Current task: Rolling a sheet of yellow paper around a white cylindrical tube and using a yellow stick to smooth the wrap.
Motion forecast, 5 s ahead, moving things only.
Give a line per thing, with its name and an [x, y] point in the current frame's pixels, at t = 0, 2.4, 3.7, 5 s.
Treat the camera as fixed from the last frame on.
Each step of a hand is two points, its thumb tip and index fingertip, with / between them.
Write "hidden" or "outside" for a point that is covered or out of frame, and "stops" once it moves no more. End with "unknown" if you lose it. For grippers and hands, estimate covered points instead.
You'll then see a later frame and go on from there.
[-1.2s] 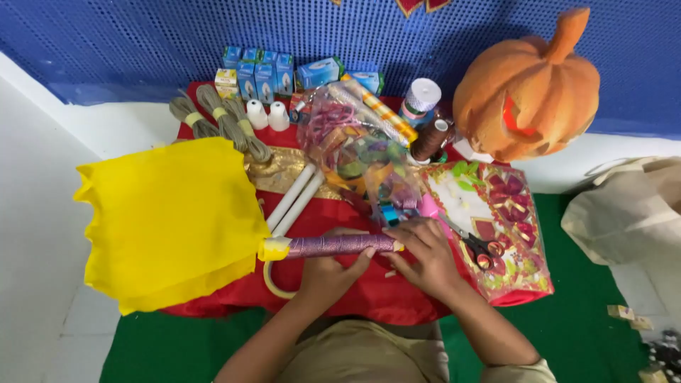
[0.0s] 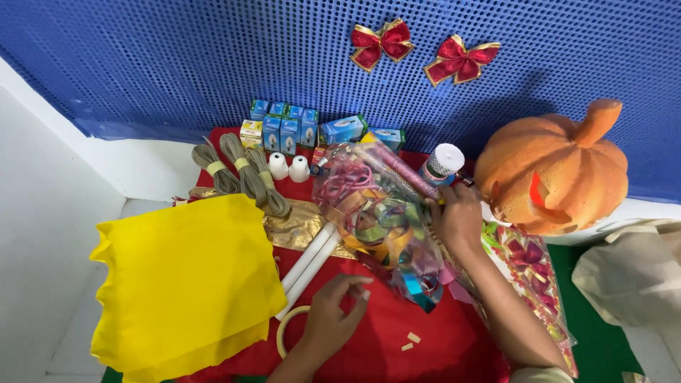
purple ribbon-wrapped tube: [402, 169] [398, 223] stops
white tube: [310, 273] [338, 285] [371, 343] [345, 343]
clear plastic bag of ribbons: [372, 213] [372, 213] [368, 237] [372, 258]
right hand: [434, 202]/[441, 188] [339, 304]/[337, 282] [411, 289]/[402, 274] [383, 308]/[372, 301]

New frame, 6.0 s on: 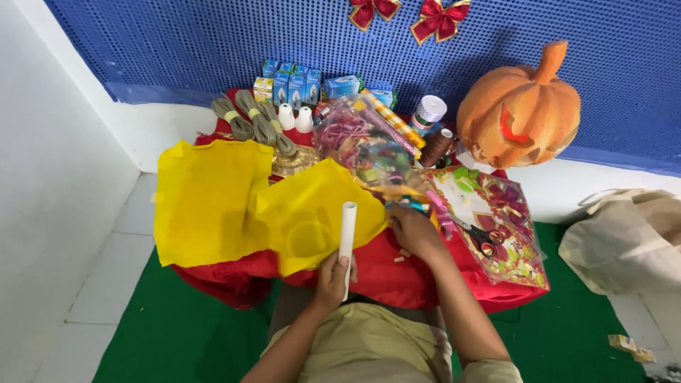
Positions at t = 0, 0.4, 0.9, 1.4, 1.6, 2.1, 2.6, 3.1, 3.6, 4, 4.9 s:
white tube: [347, 249] [356, 246] [386, 254] [446, 255] [426, 259] [418, 254] [409, 252] [429, 227] [405, 226] [383, 221] [416, 257]
yellow sheet: [317, 215] [341, 206] [343, 212] [344, 213] [351, 227] [361, 247] [357, 251] [379, 257] [399, 239] [402, 239] [423, 244]
shiny blue ribbon coil: [417, 206] [437, 195] [438, 203] stops
left hand: [342, 256]/[355, 267] [351, 258]/[359, 272] [383, 281]/[379, 266] [346, 272]/[345, 259] [369, 288]/[368, 276] [387, 306]/[389, 285] [312, 276]/[302, 251] [362, 339]/[375, 311] [370, 317]/[376, 294] [380, 290]/[384, 271] [369, 287]/[366, 265]
right hand: [394, 222]/[390, 221] [409, 206]/[407, 202] [387, 261]/[384, 251] [447, 248]/[440, 239] [427, 251]/[419, 244] [406, 263]/[420, 250] [408, 270]/[412, 250] [438, 245]/[431, 217] [407, 242]/[404, 219] [379, 234]/[377, 214] [409, 267]/[408, 246]

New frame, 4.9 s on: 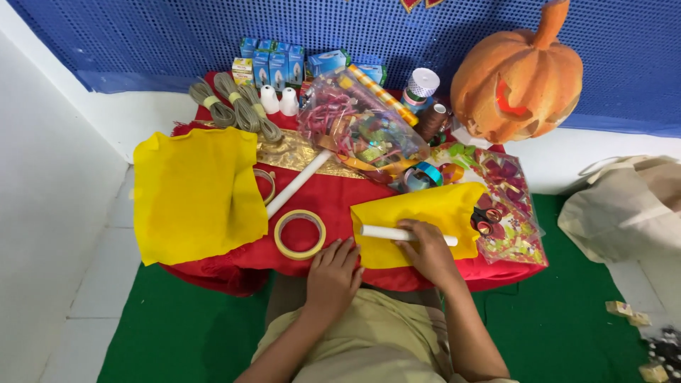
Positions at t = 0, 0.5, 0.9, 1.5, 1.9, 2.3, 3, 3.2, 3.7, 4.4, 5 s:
white tube: [408, 236] [418, 242] [401, 245] [399, 244] [401, 245] [401, 247] stops
yellow sheet: [415, 222] [412, 225] [401, 226] stops
left hand: [361, 269]/[356, 247] [364, 273]/[362, 244] [354, 273]/[352, 246] [349, 273]/[343, 246] [349, 271]/[347, 247] [348, 272]/[347, 247] [391, 268]/[391, 244] [401, 264]/[399, 245] [397, 251]/[398, 248] [395, 249]/[396, 252] [395, 251]/[400, 245]
right hand: [401, 246]/[399, 225] [420, 241]/[420, 223] [420, 242]/[419, 226] [451, 253]/[447, 232] [448, 261]/[442, 234] [449, 270]/[442, 238] [447, 266]/[441, 238] [445, 263]/[440, 238] [442, 263]/[439, 239] [415, 258]/[412, 246] [415, 253]/[416, 249]

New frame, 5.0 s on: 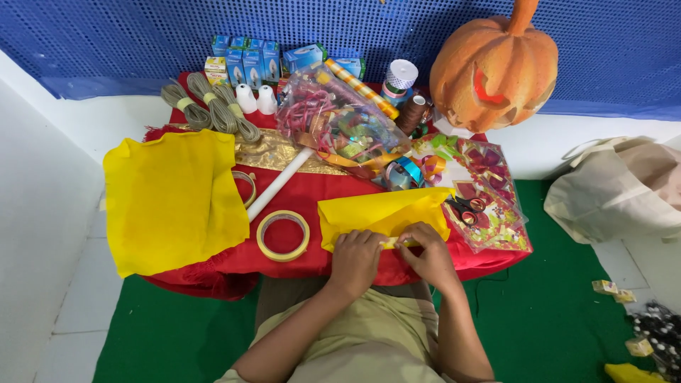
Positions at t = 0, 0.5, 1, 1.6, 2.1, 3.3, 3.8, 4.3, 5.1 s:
yellow sheet: [384, 220] [383, 220] [383, 220] [383, 220] [381, 219] [369, 219] stops
left hand: [379, 245]/[384, 240] [375, 249]/[390, 245] [378, 250]/[389, 240] [378, 244]/[382, 234] [378, 243]/[379, 233] [363, 239]/[345, 217] [388, 286]/[380, 242] [387, 282]/[381, 239] [338, 265]/[338, 249]
right hand: [400, 246]/[400, 242] [400, 245]/[399, 242] [400, 244]/[398, 237] [396, 244]/[391, 241] [390, 247]/[386, 237] [385, 253]/[377, 244] [407, 251]/[401, 237] [427, 248]/[418, 229] [424, 246]/[417, 232]

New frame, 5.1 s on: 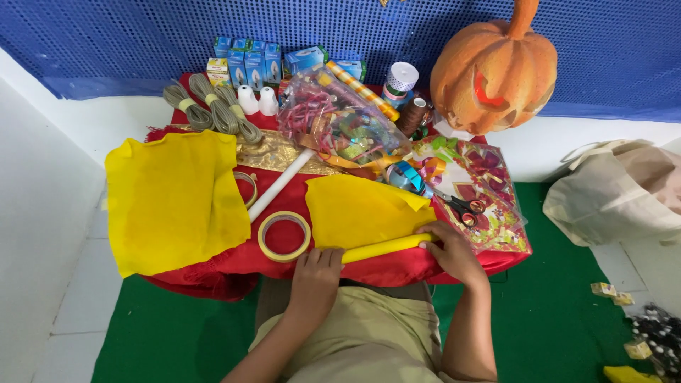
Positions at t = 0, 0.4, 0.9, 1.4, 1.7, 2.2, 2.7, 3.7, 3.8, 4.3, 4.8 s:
left hand: [338, 265]/[339, 249] [337, 262]/[338, 247] [337, 260]/[339, 247] [337, 253]/[339, 244] [383, 285]/[368, 241] [391, 286]/[373, 238] [388, 269]/[373, 230] [383, 268]/[357, 223] [383, 267]/[357, 222] [382, 265]/[354, 217] [380, 259]/[351, 213]
right hand: [425, 246]/[418, 232] [424, 244]/[418, 231] [423, 239]/[421, 228] [393, 244]/[388, 234] [395, 247]/[385, 233] [400, 250]/[389, 238] [393, 244]/[384, 237] [383, 230]/[377, 226] [383, 226]/[378, 224] [373, 235]/[374, 230] [373, 234]/[367, 227]

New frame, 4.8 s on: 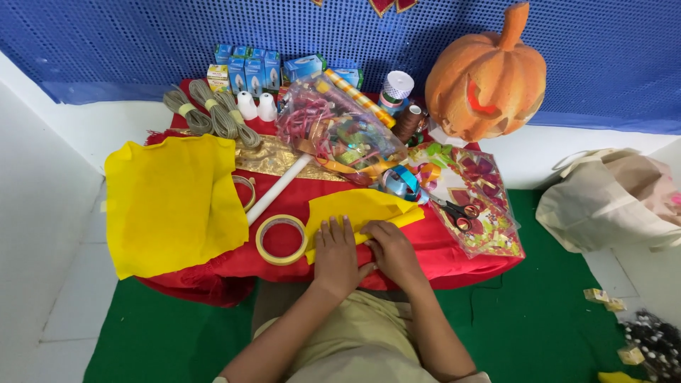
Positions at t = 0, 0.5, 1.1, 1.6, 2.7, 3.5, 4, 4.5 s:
left hand: [375, 264]/[346, 219] [375, 279]/[352, 236] [376, 272]/[370, 240] [367, 268]/[364, 237] [377, 263]/[358, 224] [382, 264]/[355, 223] [376, 253]/[345, 213] [393, 276]/[366, 231]
right hand: [368, 239]/[362, 232] [374, 252]/[367, 240] [381, 247]/[370, 231] [393, 227]/[386, 211] [367, 237]/[358, 226] [367, 231]/[359, 228] [363, 229]/[355, 225] [376, 236]/[362, 222]

